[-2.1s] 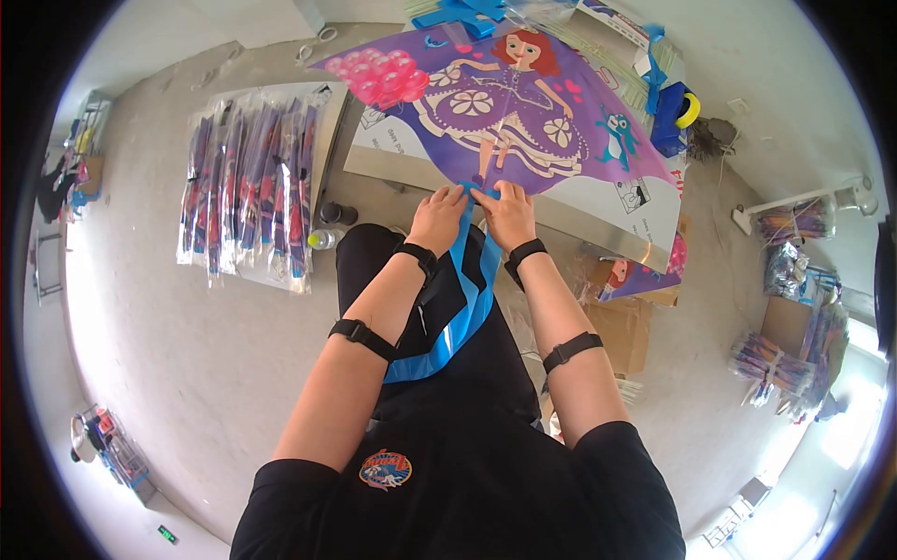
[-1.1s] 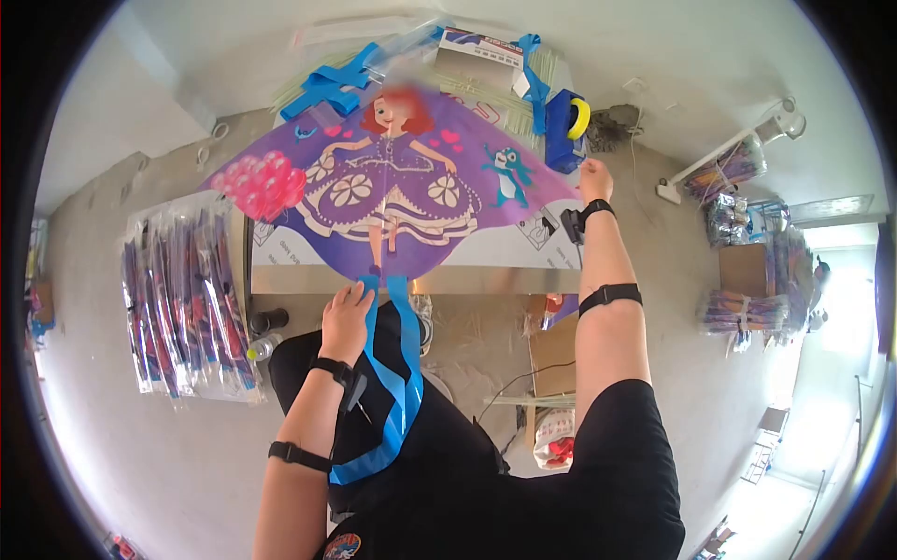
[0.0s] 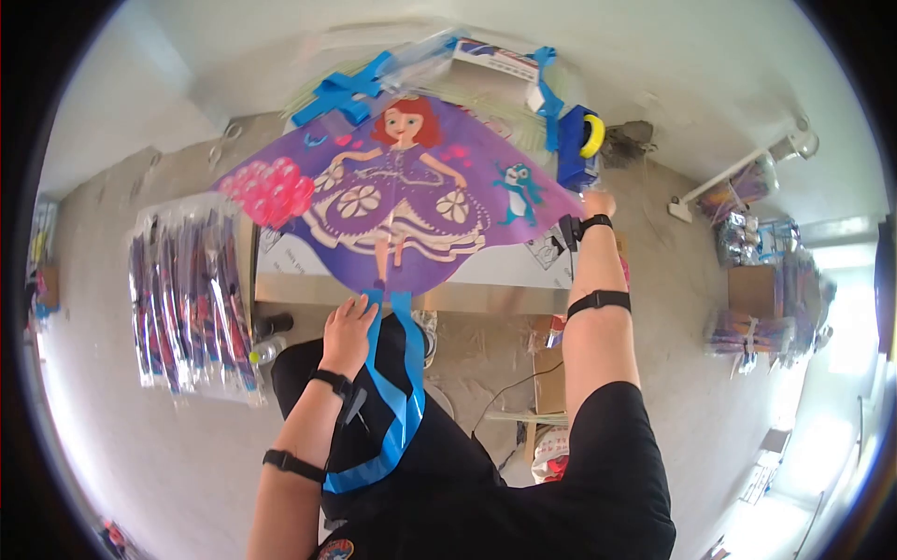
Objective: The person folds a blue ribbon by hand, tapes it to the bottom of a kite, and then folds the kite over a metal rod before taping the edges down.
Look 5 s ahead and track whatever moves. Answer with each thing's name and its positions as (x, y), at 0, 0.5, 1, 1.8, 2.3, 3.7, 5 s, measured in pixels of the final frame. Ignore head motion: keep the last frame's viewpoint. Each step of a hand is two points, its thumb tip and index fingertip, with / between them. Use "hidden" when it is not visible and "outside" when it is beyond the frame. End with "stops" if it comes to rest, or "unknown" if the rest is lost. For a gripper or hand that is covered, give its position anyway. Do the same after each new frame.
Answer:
piece of clear tape: (587, 190) (413, 269) (377, 288) (379, 288) (379, 289) hidden hidden
left hand: (362, 326)/(374, 306) (362, 325)/(373, 306) (363, 327)/(375, 304) (364, 326)/(375, 303) (365, 324)/(375, 310) (359, 318)/(372, 306) (336, 256)/(322, 230)
right hand: (587, 195)/(589, 198) (412, 262)/(411, 259) (377, 284)/(382, 278) (379, 284)/(388, 281) (374, 276)/(378, 279) (371, 282)/(404, 238) (534, 140)/(544, 130)

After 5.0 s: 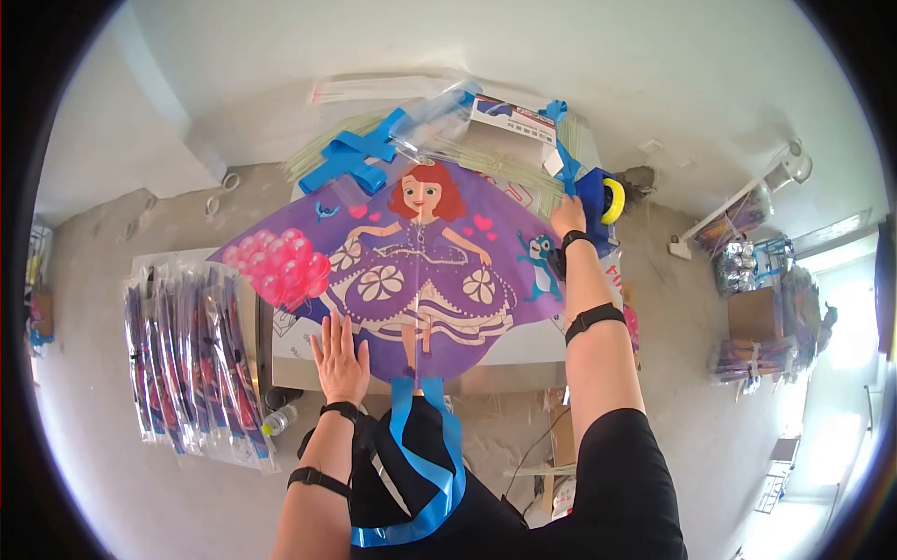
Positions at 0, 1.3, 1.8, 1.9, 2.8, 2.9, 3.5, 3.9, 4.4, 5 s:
narrow blue ribbon: (568, 168) (780, 421) hidden hidden hidden hidden hidden hidden hidden hidden
left hand: (360, 344)/(344, 316) (385, 383)/(364, 351) outside outside outside outside outside outside outside outside
right hand: (554, 207)/(562, 195) (797, 444)/(826, 406) unknown

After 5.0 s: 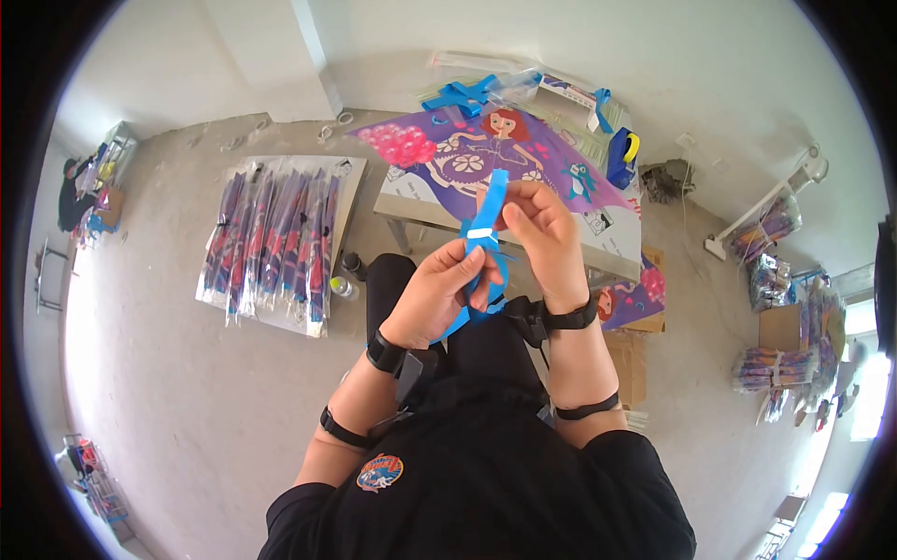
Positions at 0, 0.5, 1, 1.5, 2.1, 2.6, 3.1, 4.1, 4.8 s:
narrow blue ribbon: (481, 245) (417, 276) (399, 263) (506, 255) (515, 284) (519, 255) (543, 302) (483, 268) (482, 261)
narrow blue ribbon: (492, 203) (491, 225) (524, 245) (536, 260) (550, 280) (554, 313) (555, 282) (622, 122) (607, 138)
left hand: (472, 247)/(489, 261) (423, 231)/(436, 247) (399, 204)/(411, 216) (508, 249)/(515, 263) (518, 250)/(526, 263) (519, 203)/(529, 214) (551, 280)/(554, 294) (447, 235)/(451, 242) (454, 229)/(455, 238)
right hand: (502, 215)/(505, 196) (547, 220)/(540, 210) (582, 254)/(580, 248) (521, 250)/(504, 256) (565, 294)/(556, 289) (572, 338)/(562, 332) (580, 276)/(560, 277) (631, 115)/(635, 110) (572, 174)/(577, 162)

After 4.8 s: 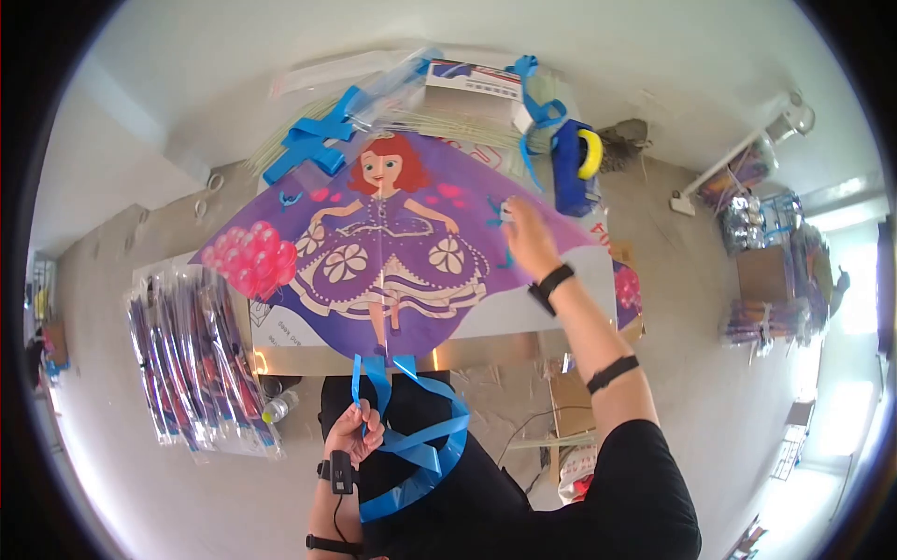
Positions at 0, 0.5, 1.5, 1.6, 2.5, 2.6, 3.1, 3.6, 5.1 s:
purple princess kite: (383, 241) (377, 258) stops
narrow blue ribbon: (406, 444) (431, 425) (521, 480) (523, 464) (566, 336) (565, 335) (568, 334) (571, 329) (573, 320)
left hand: (355, 410)/(362, 419) (382, 418)/(387, 420) (510, 488)/(517, 490) (506, 475)/(515, 476) (557, 367)/(554, 359) (560, 365)/(555, 358) (557, 352)/(552, 348) (563, 338)/(565, 322) (562, 343)/(556, 333)
right hand: (505, 228)/(510, 204) (472, 342)/(485, 307) (545, 469)/(542, 466) (555, 448)/(551, 447) (568, 316)/(576, 316) (568, 316)/(576, 316) (571, 315)/(582, 317) (572, 313)/(583, 316) (597, 185)/(598, 188)

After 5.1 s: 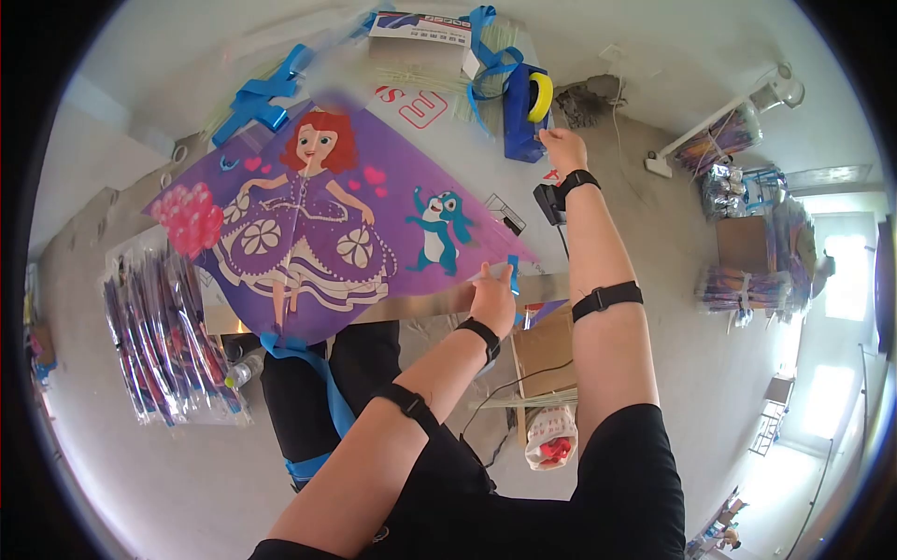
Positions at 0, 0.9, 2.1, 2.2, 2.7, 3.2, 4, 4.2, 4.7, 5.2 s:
purple princess kite: (299, 217) (299, 217) (299, 217) (299, 217) (299, 217) (299, 217) (299, 217) (298, 216) (300, 226) (339, 236)
narrow blue ribbon: (514, 276) (514, 276) (514, 278) (514, 278) (513, 278) (513, 279) (513, 285) (511, 280) (334, 452) (276, 535)
piece of clear tape: (545, 127) (542, 155) (515, 253) (515, 253) (514, 253) (512, 254) hidden hidden hidden hidden
left hand: (501, 301)/(496, 290) (503, 302)/(497, 290) (502, 303)/(498, 287) (503, 301)/(498, 287) (503, 300)/(499, 282) (502, 301)/(496, 289) (499, 300)/(497, 289) (498, 304)/(492, 299) (262, 463)/(276, 451) (184, 534)/(191, 531)
right hand: (542, 132)/(545, 136) (536, 165)/(541, 167) (517, 254)/(526, 249) (516, 253)/(527, 249) (514, 252)/(526, 250) (508, 251)/(523, 255) (513, 257)/(534, 252) (509, 256)/(532, 249) (420, 280)/(435, 253) (407, 313)/(411, 280)

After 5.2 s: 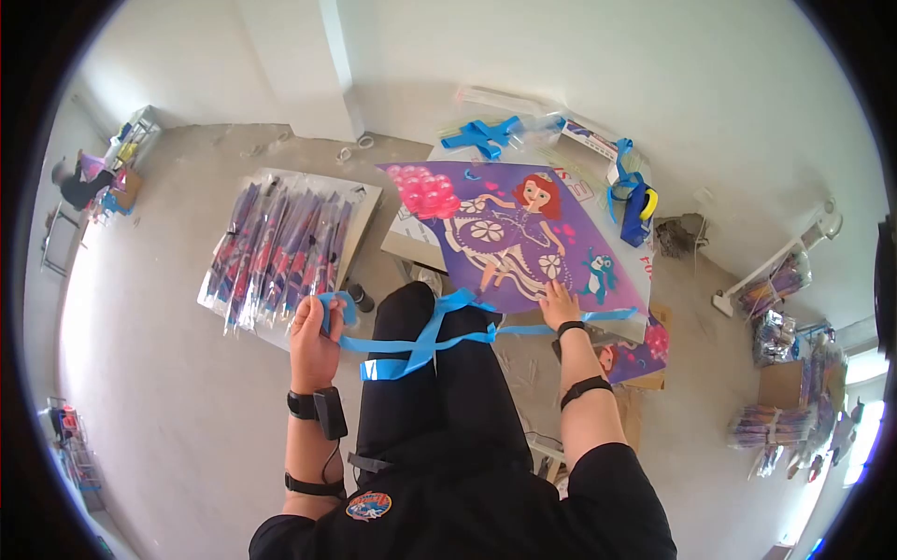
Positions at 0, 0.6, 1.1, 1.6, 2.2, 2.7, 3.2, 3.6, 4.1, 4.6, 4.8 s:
purple princess kite: (519, 235) (566, 276) (566, 273) (557, 260) (561, 266) stops
narrow blue ribbon: (421, 344) (415, 358) (411, 319) (422, 303) (424, 307) stops
left hand: (312, 300)/(327, 302) (378, 284)/(390, 293) (398, 241)/(407, 245) (417, 224)/(423, 228) (414, 240)/(410, 243) (421, 252)/(423, 234) stops
right hand: (541, 301)/(550, 283) (574, 313)/(578, 296) (547, 308)/(552, 287) (466, 242)/(467, 227) (434, 241)/(429, 226) (433, 244)/(429, 226) (434, 241)/(434, 225) (432, 245)/(431, 224) (429, 243)/(429, 224) (431, 236)/(432, 219) (496, 228)/(500, 218)

